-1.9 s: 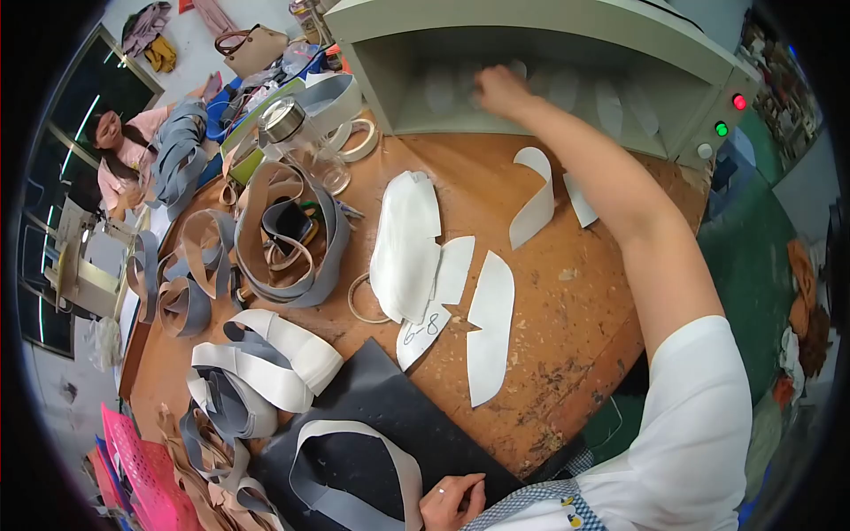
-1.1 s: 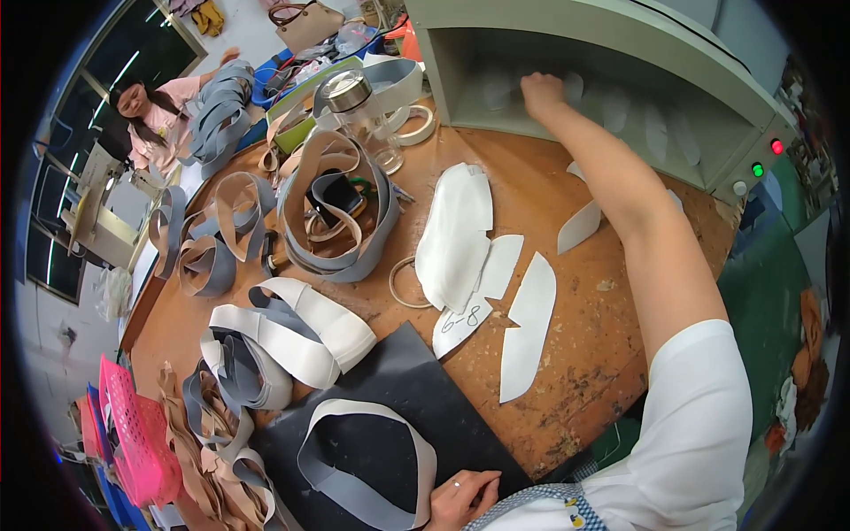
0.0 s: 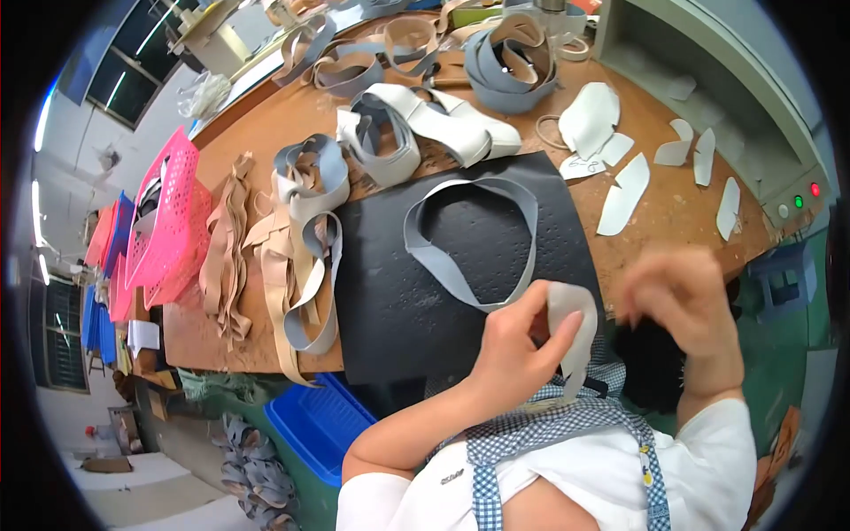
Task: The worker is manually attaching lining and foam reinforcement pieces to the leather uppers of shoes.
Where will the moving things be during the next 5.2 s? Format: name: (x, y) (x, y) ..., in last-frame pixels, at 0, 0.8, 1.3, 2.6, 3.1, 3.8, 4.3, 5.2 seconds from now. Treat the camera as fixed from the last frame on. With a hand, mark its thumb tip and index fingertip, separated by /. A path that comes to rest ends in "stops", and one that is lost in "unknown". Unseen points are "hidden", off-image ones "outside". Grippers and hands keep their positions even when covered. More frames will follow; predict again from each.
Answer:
white notched reinforcement piece: (574, 325) (511, 317) (568, 270) (534, 262) (520, 268) (502, 269) (497, 276) (501, 282)
gray leather shoe upper loop: (471, 244) (471, 244) (471, 244) (458, 235) (459, 233) (456, 236) (458, 240) (463, 250)
left hand: (580, 320)/(568, 307) (451, 316)/(480, 304) (504, 297)/(502, 247) (498, 284)/(510, 274) (499, 289)/(504, 281) (482, 295)/(485, 284) (492, 301)/(493, 288) (492, 324)/(493, 300)
right hand: (639, 298)/(627, 300) (562, 336)/(557, 316) (571, 272)/(553, 266) (529, 280)/(527, 249) (521, 282)/(518, 251) (510, 271)/(512, 253) (502, 283)/(505, 260) (504, 253)/(516, 218)

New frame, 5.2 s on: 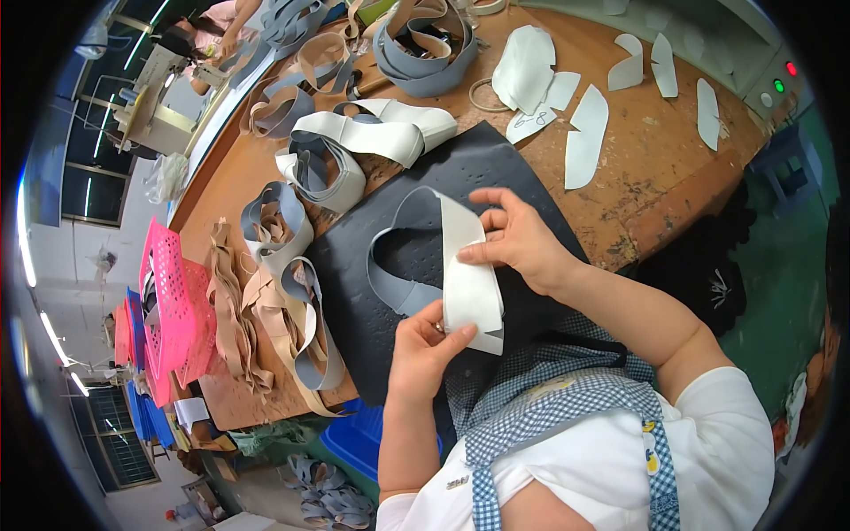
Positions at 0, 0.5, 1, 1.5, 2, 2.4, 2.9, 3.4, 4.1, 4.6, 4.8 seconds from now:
white notched reinforcement piece: (471, 279) (439, 284) (466, 286) (480, 287) (475, 284) (484, 284) (497, 286) (487, 286) (442, 257) stops
gray leather shoe upper loop: (425, 259) (420, 233) (465, 224) (464, 235) (465, 236) (473, 234) (481, 235) (456, 245) (438, 231) stops
left hand: (472, 325)/(469, 298) (426, 305)/(415, 278) (453, 296)/(447, 301) (481, 294)/(469, 275) (465, 280)/(455, 265) (475, 273)/(467, 262) (491, 276)/(477, 264) (476, 271)/(463, 256) (449, 270)/(451, 249) (446, 273)/(439, 258) (435, 272)/(438, 257)
right hand: (462, 251)/(471, 206) (467, 295)/(418, 251) (493, 279)/(487, 267) (492, 257)/(495, 274) (499, 308)/(487, 285) (502, 299)/(492, 295) (513, 305)/(497, 294) (505, 284)/(503, 285) (437, 232)/(468, 249) (437, 215)/(449, 245) (438, 212)/(448, 245)

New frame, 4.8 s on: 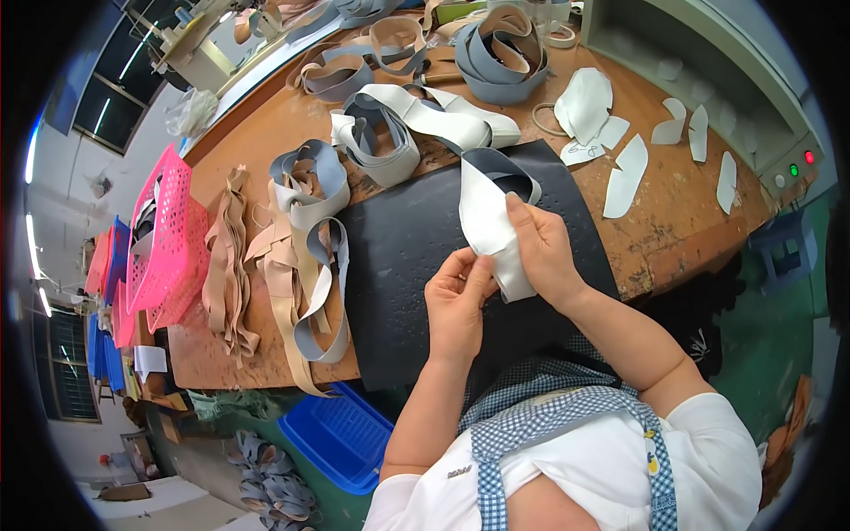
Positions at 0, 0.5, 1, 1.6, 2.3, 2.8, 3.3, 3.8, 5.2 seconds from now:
white notched reinforcement piece: (494, 243) (491, 233) (503, 257) (497, 279) (498, 314) (435, 251) (403, 250) (432, 222) hidden
gray leather shoe upper loop: (499, 215) (489, 209) (497, 223) (493, 249) (517, 326) (475, 278) (458, 232) (465, 249) (481, 249)
left hand: (487, 258)/(487, 246) (503, 257)/(497, 246) (493, 271)/(495, 269) (489, 279)/(486, 244) (479, 371)/(507, 312) (390, 294)/(394, 249) (464, 316)/(488, 305) (452, 315)/(436, 282) (222, 213)/(214, 173)
right hand: (505, 202)/(501, 237) (499, 187)/(505, 227) (508, 218)/(511, 243) (509, 277)/(511, 302) (582, 150)/(552, 167) (577, 257)/(543, 245) (487, 151)/(457, 137) (505, 163)/(489, 157) (493, 254)/(467, 253)

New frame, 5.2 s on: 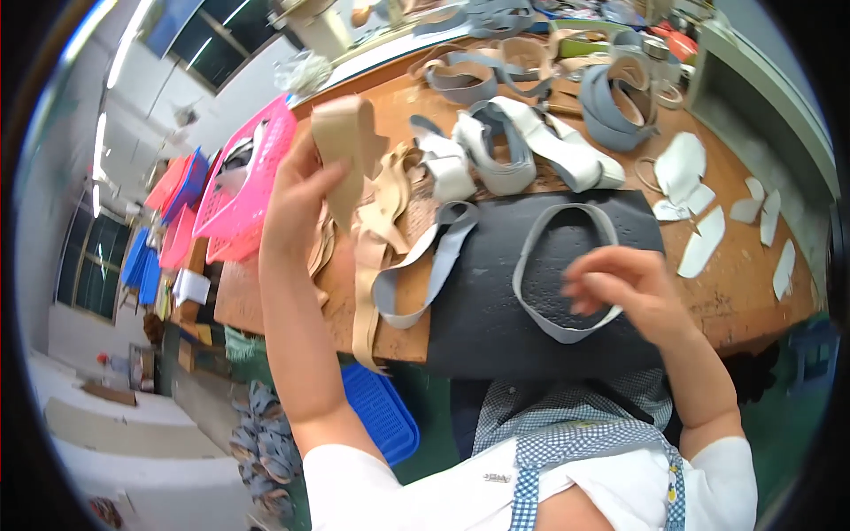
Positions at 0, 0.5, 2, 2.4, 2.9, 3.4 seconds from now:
gray leather shoe upper loop: (566, 271) (566, 271) (566, 271) (571, 251) (563, 268) (570, 274)
beige lining strip: (345, 149) (515, 268) (691, 379) (647, 335) (557, 272) (547, 278)
left hand: (347, 167)/(346, 129) (483, 328)/(491, 311) (607, 234)/(603, 235) (555, 310)/(556, 293) (560, 320)/(562, 304) (566, 310)/(563, 294)
right hand: (595, 274)/(571, 269) (538, 263)/(524, 256) (662, 425)/(652, 401) (657, 351)/(645, 328) (588, 301)/(574, 282) (595, 318)/(579, 294)

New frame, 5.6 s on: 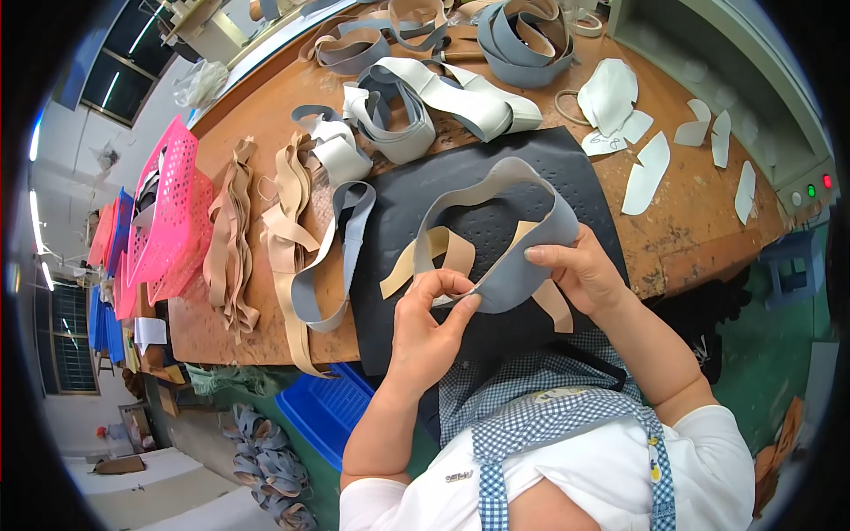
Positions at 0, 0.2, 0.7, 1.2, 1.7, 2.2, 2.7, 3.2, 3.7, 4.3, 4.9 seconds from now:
gray leather shoe upper loop: (498, 239) (498, 239) (492, 248) (482, 258) (475, 263) (472, 267) (444, 235) (501, 225) (506, 245) (497, 248) (493, 247)
beige lining strip: (491, 259) (492, 256) (481, 253) (472, 257) (477, 252) (479, 247) (438, 235) (519, 215) (526, 234) (519, 229) (516, 235)
left hand: (472, 301)/(464, 293) (480, 297)/(474, 283) (483, 301)/(479, 286) (496, 291)/(494, 283) (503, 283)/(501, 280) (502, 287)/(499, 283) (475, 300)/(477, 286) (453, 279)/(464, 255) (476, 276)/(498, 265) (502, 310)/(503, 286) (506, 311)/(496, 288)
right hand: (532, 256)/(531, 236) (522, 265)/(517, 244) (518, 259)/(512, 234) (516, 260)/(508, 234) (521, 245)/(514, 230) (504, 242)/(508, 215) (515, 254)/(502, 199) (526, 302)/(531, 277) (529, 334)/(539, 302) (521, 327)/(530, 302) (517, 335)/(527, 320)

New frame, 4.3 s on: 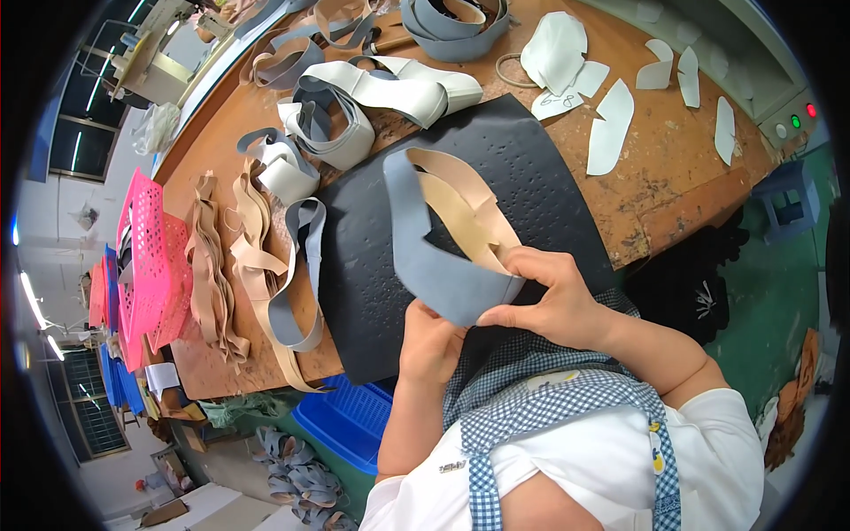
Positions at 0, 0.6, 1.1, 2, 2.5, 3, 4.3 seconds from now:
left hand: (469, 303)/(467, 277) (469, 307)/(455, 283) (466, 294)/(452, 273) (457, 287)/(450, 269) (445, 280)/(441, 270) (439, 280)/(434, 272) (440, 267)/(429, 259)
right hand: (489, 320)/(495, 292) (487, 328)/(496, 311) (489, 308)/(499, 297) (488, 287)/(501, 278) (485, 296)/(489, 287) (486, 299)/(480, 286) (467, 284)/(474, 284)

